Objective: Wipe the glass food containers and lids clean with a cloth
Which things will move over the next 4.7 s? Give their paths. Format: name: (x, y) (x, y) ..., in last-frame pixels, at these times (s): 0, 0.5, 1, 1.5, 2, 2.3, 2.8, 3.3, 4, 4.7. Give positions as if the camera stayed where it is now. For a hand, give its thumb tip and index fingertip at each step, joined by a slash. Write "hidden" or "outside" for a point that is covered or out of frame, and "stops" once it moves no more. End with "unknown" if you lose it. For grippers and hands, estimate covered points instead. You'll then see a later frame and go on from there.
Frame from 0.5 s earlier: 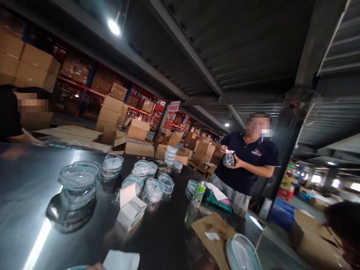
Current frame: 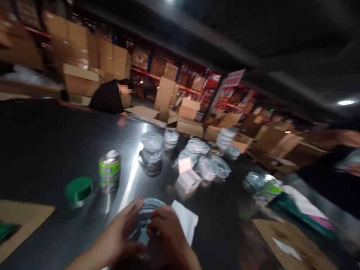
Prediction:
clear oval container with beauty logo: (149, 225) (148, 227) (148, 225) (147, 224) (150, 228) (148, 232) (149, 230) (149, 230) (152, 231) (150, 235)
left hand: (137, 244)/(144, 202) (147, 249)/(144, 200) (147, 252)/(144, 199) (149, 251)/(144, 199) (150, 245)/(145, 199) (150, 246)/(145, 200) (150, 245)/(145, 199) (149, 248)/(146, 200) (144, 256)/(143, 199) (137, 234)/(144, 203)
right hand: (147, 228)/(147, 229) (151, 224)/(148, 221) (153, 227)/(149, 225) (154, 227)/(150, 222) (149, 227)/(150, 227) (149, 224)/(151, 227) (153, 225)/(150, 223) (155, 218)/(154, 224) (189, 195)/(190, 202) (212, 208)/(210, 210)

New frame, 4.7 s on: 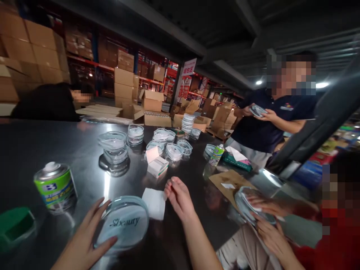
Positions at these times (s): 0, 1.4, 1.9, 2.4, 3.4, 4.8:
white wiping cloth: (154, 203) (154, 203) (154, 203) (154, 203) (120, 189) (161, 245)
right hand: (172, 180)/(173, 183) (202, 211)/(201, 214) (223, 209)/(222, 204) (202, 217)/(201, 217) (128, 175)/(132, 180) unknown

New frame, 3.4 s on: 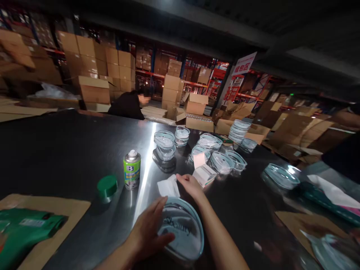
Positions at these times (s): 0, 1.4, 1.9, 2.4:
white wiping cloth: (169, 187) (213, 265) outside outside
left hand: (167, 232)/(167, 199) (210, 257)/(212, 262) unknown

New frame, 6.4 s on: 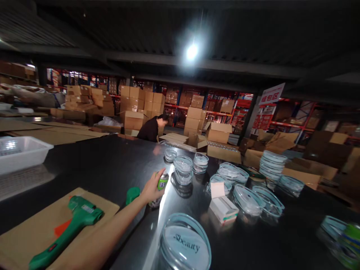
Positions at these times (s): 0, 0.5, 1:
green spray can: (160, 186) (162, 189) (169, 189)
left hand: (163, 189)/(164, 168) (169, 188)/(182, 168) (175, 198)/(193, 180)

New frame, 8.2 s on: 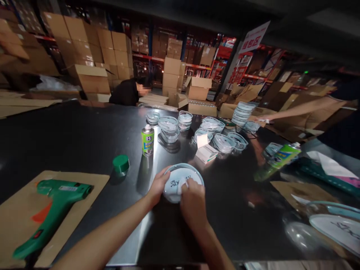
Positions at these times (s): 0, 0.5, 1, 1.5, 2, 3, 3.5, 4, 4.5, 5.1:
clear oval container with beauty logo: (182, 183) (186, 185) (186, 184) (186, 186) (187, 187) (188, 189) stops
white wiping cloth: (183, 185) (186, 185) (193, 180) (184, 192) (191, 182) (193, 192) (191, 182) (186, 201) (198, 186) (187, 200)
right hand: (188, 193)/(183, 194) (182, 191)/(178, 194) (187, 190)/(184, 191) (178, 192)/(174, 197) (185, 187)/(182, 189) (184, 192)/(182, 195) (184, 192)/(181, 194) (179, 195)/(176, 199) (190, 191)/(185, 194) (180, 199)/(179, 201)

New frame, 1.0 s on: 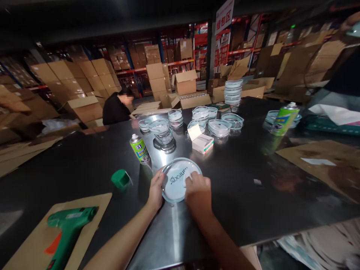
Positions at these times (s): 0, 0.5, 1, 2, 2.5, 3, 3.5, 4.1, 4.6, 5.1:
clear oval container with beauty logo: (181, 179) (180, 182) (182, 182) (183, 184) (183, 183) (183, 186) (185, 182) (184, 185) (173, 175) (168, 172)
white wiping cloth: (190, 174) (184, 188) (188, 176) (192, 186) (189, 176) (187, 196) (196, 178) (188, 195) (191, 210) (209, 200)
left hand: (164, 173)/(167, 167) (163, 174)/(167, 169) (165, 175)/(168, 169) (165, 175)/(168, 170) (165, 175)/(168, 170) (165, 175)/(169, 171) (166, 175)/(170, 169) (165, 174)/(169, 169) (154, 168)/(158, 162) (149, 166)/(156, 161)
right hand: (186, 185)/(184, 187) (177, 190)/(175, 196) (183, 184)/(181, 186) (183, 188)/(182, 192) (183, 188)/(181, 192) (178, 193)/(177, 197) (189, 186)/(186, 190) (181, 196)/(180, 199) (196, 218)/(188, 220) (206, 193)/(208, 190)

